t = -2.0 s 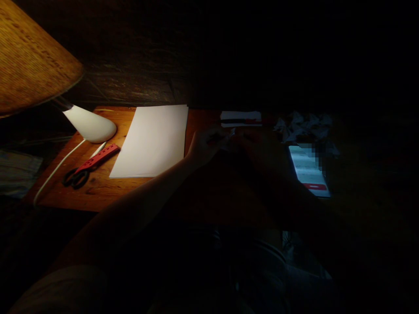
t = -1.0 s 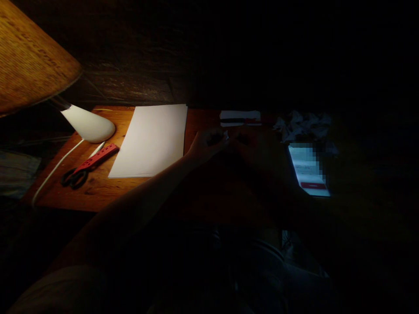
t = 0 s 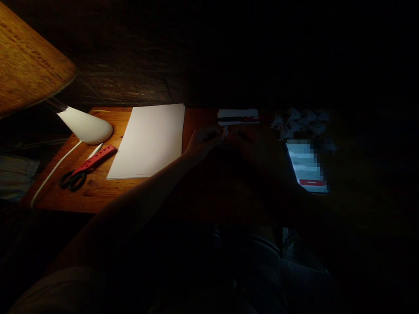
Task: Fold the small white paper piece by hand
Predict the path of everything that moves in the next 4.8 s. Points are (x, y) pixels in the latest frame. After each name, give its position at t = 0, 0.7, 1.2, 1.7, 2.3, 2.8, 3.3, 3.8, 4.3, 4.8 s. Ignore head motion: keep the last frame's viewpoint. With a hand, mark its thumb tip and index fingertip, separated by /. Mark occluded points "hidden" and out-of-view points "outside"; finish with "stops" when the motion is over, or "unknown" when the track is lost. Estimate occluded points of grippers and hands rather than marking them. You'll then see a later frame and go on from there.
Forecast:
right hand: (229, 133)/(229, 141) (230, 135)/(230, 144) (231, 136)/(232, 142) (230, 139)/(229, 142) (227, 138)/(229, 143) (227, 141)/(230, 142) (228, 138)/(226, 141) (227, 142)/(228, 143) stops

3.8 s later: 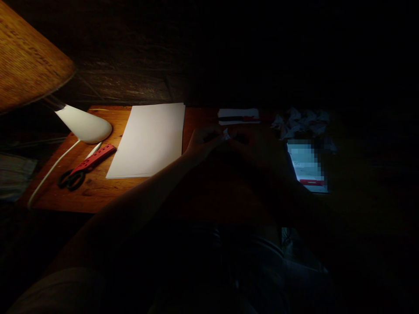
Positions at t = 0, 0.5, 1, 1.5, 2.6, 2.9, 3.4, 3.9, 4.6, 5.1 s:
small white folded paper piece: (226, 135) (227, 134) (227, 135) (226, 134) (224, 140) (222, 141) (223, 140) (226, 143) stops
left hand: (231, 136)/(223, 141) (232, 138)/(224, 142) (232, 138)/(224, 142) (232, 137)/(223, 140) (229, 140)/(223, 142) (229, 138)/(221, 142) (223, 135)/(215, 138) (225, 142)/(218, 139) stops
right hand: (227, 141)/(228, 142) (226, 142)/(230, 144) (225, 143)/(228, 144) (224, 141)/(228, 144) (225, 138)/(232, 146) (225, 138)/(231, 146) (228, 134)/(229, 141) (230, 135)/(234, 142) (234, 130)/(232, 140) (223, 136)/(228, 143)

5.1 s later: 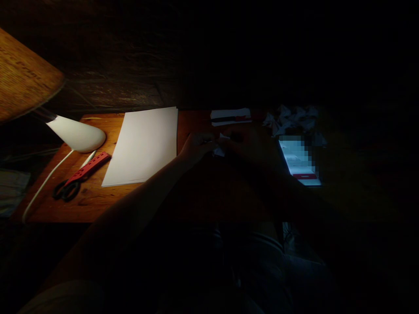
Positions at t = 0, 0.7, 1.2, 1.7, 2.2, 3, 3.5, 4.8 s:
small white folded paper piece: (221, 146) (218, 145) (219, 147) (220, 146) (218, 134) (218, 136) (217, 135) (221, 134)
left hand: (220, 145)/(213, 150) (221, 143)/(213, 148) (221, 145)/(214, 150) (214, 132)/(215, 139) (214, 137)/(210, 136) (216, 136)/(212, 137) (216, 134)/(212, 135) (224, 146)/(217, 139)
right hand: (215, 137)/(221, 144) (223, 134)/(224, 142) (223, 137)/(225, 143) (226, 135)/(227, 143) (230, 130)/(229, 124) (224, 141)/(218, 138) (222, 140)/(218, 135) (222, 140)/(226, 119)

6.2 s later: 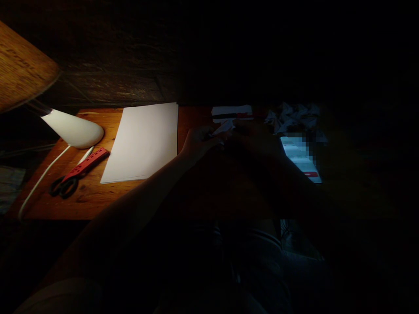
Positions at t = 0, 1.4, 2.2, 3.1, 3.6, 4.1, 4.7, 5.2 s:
small white folded paper piece: (225, 129) (217, 124) (213, 129) (214, 131) (213, 131) (215, 132) (215, 135) (216, 136)
left hand: (228, 137)/(220, 139) (218, 135)/(213, 137) unknown
right hand: (220, 130)/(226, 136) (220, 133)/(229, 126) (217, 132)/(223, 134) (219, 138)/(219, 140) (221, 142)/(218, 143) (225, 143)/(220, 144) (220, 141)/(222, 140) (223, 140)/(225, 143)

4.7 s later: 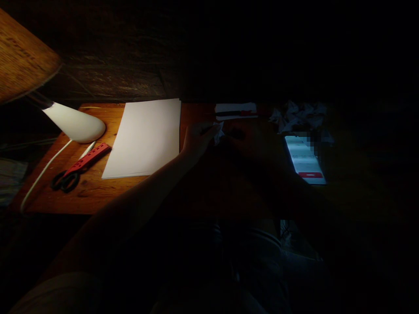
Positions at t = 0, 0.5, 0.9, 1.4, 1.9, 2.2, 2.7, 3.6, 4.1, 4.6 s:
small white folded paper piece: (219, 133) (220, 133) (219, 139) (220, 137) (218, 141) (219, 139) (219, 139) (216, 139) (219, 135) (219, 136)

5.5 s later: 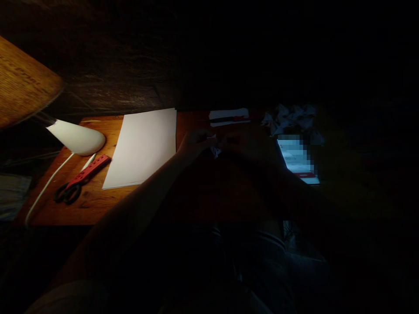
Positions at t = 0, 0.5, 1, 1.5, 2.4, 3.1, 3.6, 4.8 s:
left hand: (218, 139)/(212, 140) (219, 142)/(214, 142) (220, 147)/(214, 145) (219, 147)/(213, 142) (223, 151)/(211, 149) (221, 146)/(206, 145) (222, 148)/(206, 147) (217, 136)/(205, 146)
right hand: (214, 144)/(221, 149) (211, 151)/(220, 154) (214, 150)/(222, 153) (213, 154)/(217, 154) (216, 159)/(219, 159) (212, 152)/(219, 157) (212, 153)/(224, 155) (213, 147)/(223, 153)

